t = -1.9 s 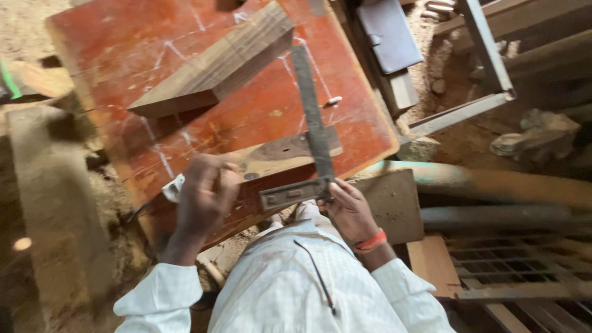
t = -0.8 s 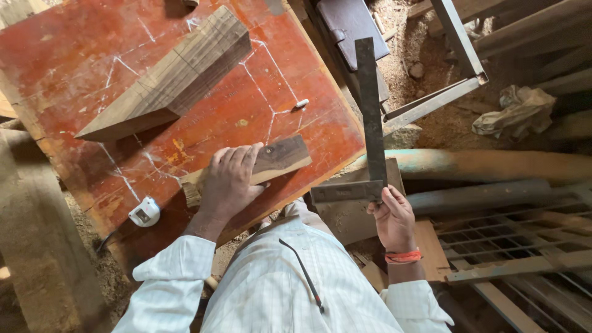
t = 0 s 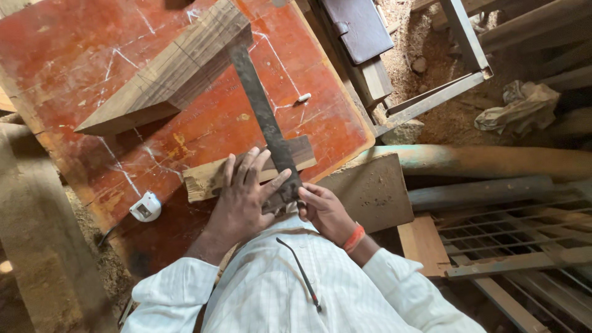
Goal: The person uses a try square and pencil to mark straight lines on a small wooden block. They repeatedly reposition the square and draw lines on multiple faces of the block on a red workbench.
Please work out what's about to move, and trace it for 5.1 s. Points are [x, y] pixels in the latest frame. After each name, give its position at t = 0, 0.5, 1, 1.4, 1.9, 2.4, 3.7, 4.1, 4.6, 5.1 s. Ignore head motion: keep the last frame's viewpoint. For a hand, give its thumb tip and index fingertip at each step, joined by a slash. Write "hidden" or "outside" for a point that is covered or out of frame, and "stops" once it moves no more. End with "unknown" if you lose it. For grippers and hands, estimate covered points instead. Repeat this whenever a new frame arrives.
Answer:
small wooden block: [250, 168] [249, 169] [252, 172] [251, 170] [251, 171] [251, 172] [276, 151] [266, 144] stops
metal try square: [269, 128] [270, 125] [276, 127] [275, 122] [275, 127] [276, 128] [422, 179] [394, 189] [294, 164] [289, 163]
short pencil: hidden [316, 182] [328, 187] [314, 181] [298, 168] [313, 208] hidden hidden hidden [324, 197]
left hand: [284, 211]/[290, 170] [279, 203]/[290, 172] [277, 205]/[292, 175] [277, 205]/[291, 174] [287, 203]/[291, 173] [281, 202]/[292, 172] [261, 190]/[268, 192] [248, 176]/[238, 132] [271, 132]/[265, 97] [270, 125]/[251, 111]
right hand: [302, 189]/[294, 190] [318, 189]/[308, 186] [325, 191]/[325, 182] [313, 186]/[310, 175] [301, 170]/[303, 165] [321, 210]/[319, 210] [417, 199]/[420, 194] [386, 198]/[389, 186] [293, 169]/[298, 143] [316, 216]/[310, 197]

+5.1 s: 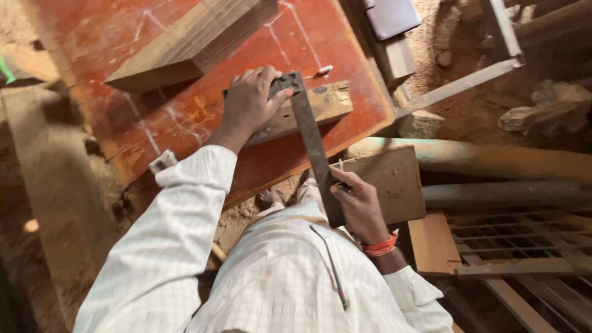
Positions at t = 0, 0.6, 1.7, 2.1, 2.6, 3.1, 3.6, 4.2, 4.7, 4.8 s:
small wooden block: [289, 114] [290, 105] [288, 103] [289, 102] [289, 103] [289, 101] [286, 103] [286, 103] [279, 103] [280, 103]
short pencil: [341, 170] [331, 169] [318, 114] [314, 114] [321, 148] [346, 106] [335, 111] [326, 113] [313, 83] hidden
left hand: [292, 95]/[275, 80] [273, 84]/[273, 68] [282, 90]/[276, 66] [283, 90]/[276, 65] [283, 91]/[276, 65] [289, 89]/[283, 63] stops
right hand: [332, 188]/[328, 170] [324, 189]/[324, 168] [326, 118]/[322, 110] [318, 116]/[316, 110] [326, 140]/[326, 141] [348, 113]/[347, 99] [340, 117]/[337, 107] [331, 122]/[328, 114] [317, 84]/[317, 84] [320, 91]/[320, 90]

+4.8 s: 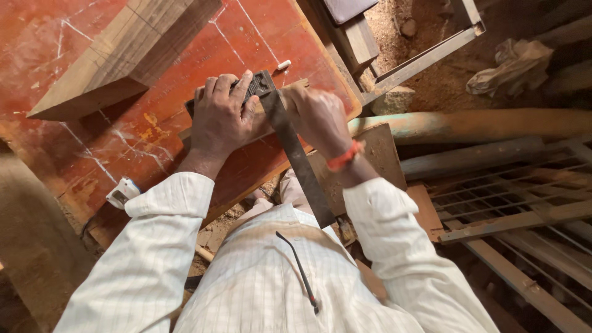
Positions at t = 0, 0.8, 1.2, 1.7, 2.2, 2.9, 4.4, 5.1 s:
small wooden block: [248, 118] [254, 127] [260, 154] [254, 155] [253, 162] [227, 142] [255, 165] [240, 145]
metal try square: [290, 139] [376, 103] [460, 116] [412, 100] [413, 90] [388, 88] [400, 102] [400, 99]
left hand: [257, 101]/[248, 72] [256, 151]/[222, 103] [246, 180]/[245, 158] [250, 184]/[235, 155] [249, 193]/[229, 157] [154, 154]/[138, 137] [266, 209]/[240, 155] [238, 177]/[235, 149]
right hand: [289, 101]/[290, 99] [358, 164]/[366, 155] [412, 166]/[423, 160] [383, 158]/[399, 145] [385, 152]/[399, 141] [364, 151]/[378, 141] [373, 159]/[389, 147] [376, 162]/[392, 147]

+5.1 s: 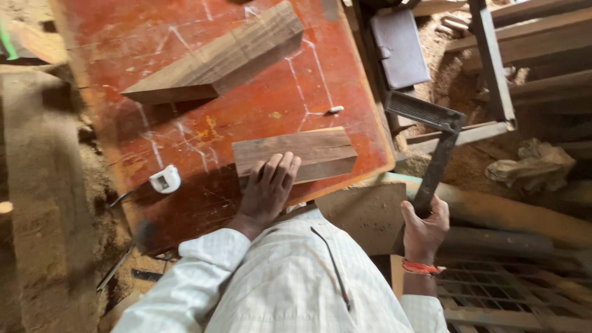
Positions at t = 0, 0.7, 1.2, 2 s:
small wooden block: [294, 157] [264, 174] [280, 154] [286, 163]
metal try square: [441, 155] [427, 144] [433, 153] [407, 163]
left hand: [288, 183]/[296, 158] [245, 189]/[258, 175] [263, 155]/[275, 135] [284, 187]/[282, 158]
right hand: [407, 204]/[425, 195] [400, 193]/[413, 185] [404, 200]/[420, 191] [381, 208]/[394, 198]

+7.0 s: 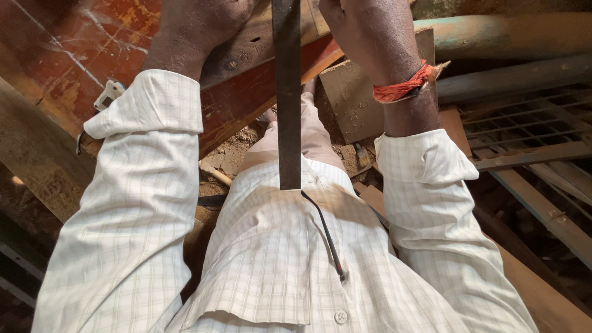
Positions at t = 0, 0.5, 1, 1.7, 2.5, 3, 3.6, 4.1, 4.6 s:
small wooden block: hidden hidden [279, 46] [279, 46] [206, 67] [180, 96] [195, 97] [193, 94] [199, 83]
metal try square: hidden hidden [241, 58] [155, 122] [94, 154] [211, 55] outside [225, 41] [265, 62]
short pencil: hidden [312, 70] [356, 87] [276, 109] [246, 85] outside [302, 14] [294, 52] [353, 27]
right hand: outside/[336, 3] [327, 64]/[320, 64] [362, 94]/[356, 82] [284, 124]/[268, 121] [231, 111]/[248, 88] [339, 54]/outside outside [284, 106]/[277, 66] [345, 39]/[336, 40]

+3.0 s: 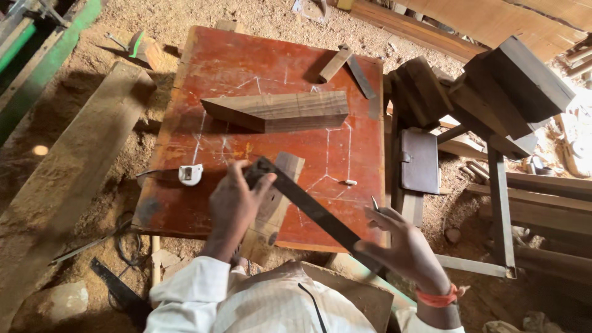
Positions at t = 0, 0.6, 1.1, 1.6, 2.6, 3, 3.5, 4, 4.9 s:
small wooden block: [272, 205] [268, 210] [280, 210] [284, 208] [279, 205] [280, 204] [277, 205] [278, 205] [267, 210]
metal try square: [305, 203] [397, 182] [311, 203] [318, 225] [317, 226] [316, 223] [314, 219] [387, 195] [385, 204]
short pencil: [376, 205] [352, 221] [335, 232] [369, 244] [318, 190] [322, 201] [355, 231] hidden hidden
left hand: [274, 178]/[243, 164] [265, 233]/[254, 194] [287, 190]/[276, 159] [291, 193]/[286, 171] [290, 190]/[283, 168] [289, 188]/[282, 168] [287, 189]/[281, 168] [246, 178]/[236, 157] [260, 237]/[260, 191]
right hand: [361, 249]/[370, 212] [390, 235]/[398, 228] [312, 252]/[321, 231] [363, 246]/[358, 243] [323, 194]/[325, 194] [327, 206]/[326, 203] [359, 239]/[349, 228] [376, 243]/[384, 231] [380, 255]/[394, 231]

